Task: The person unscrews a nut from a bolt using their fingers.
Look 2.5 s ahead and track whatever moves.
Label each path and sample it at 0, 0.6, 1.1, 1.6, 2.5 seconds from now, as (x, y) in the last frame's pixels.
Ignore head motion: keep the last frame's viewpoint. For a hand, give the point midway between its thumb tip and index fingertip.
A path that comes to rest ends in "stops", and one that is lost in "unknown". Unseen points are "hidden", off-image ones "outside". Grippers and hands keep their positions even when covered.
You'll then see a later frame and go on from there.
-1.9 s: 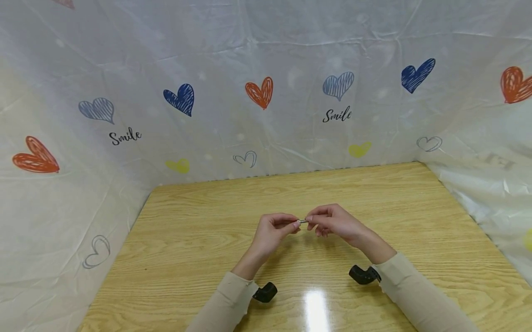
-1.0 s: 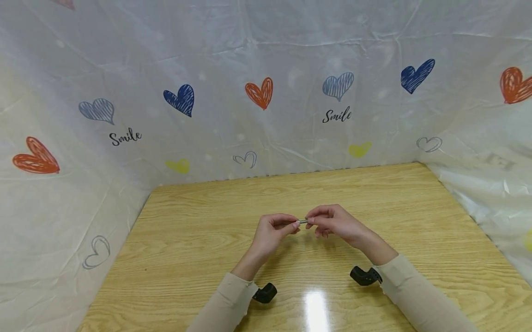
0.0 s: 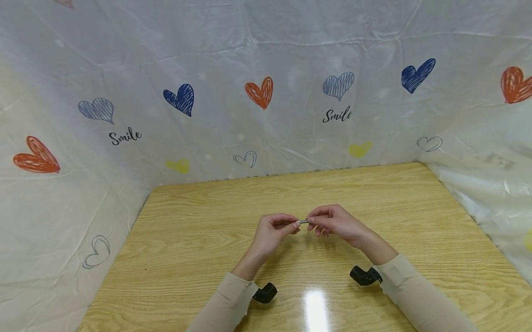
small silver bolt: (303, 221) (302, 222) (303, 221) (304, 221) (291, 224)
left hand: (283, 220) (283, 220) (283, 219) (283, 219) (272, 223)

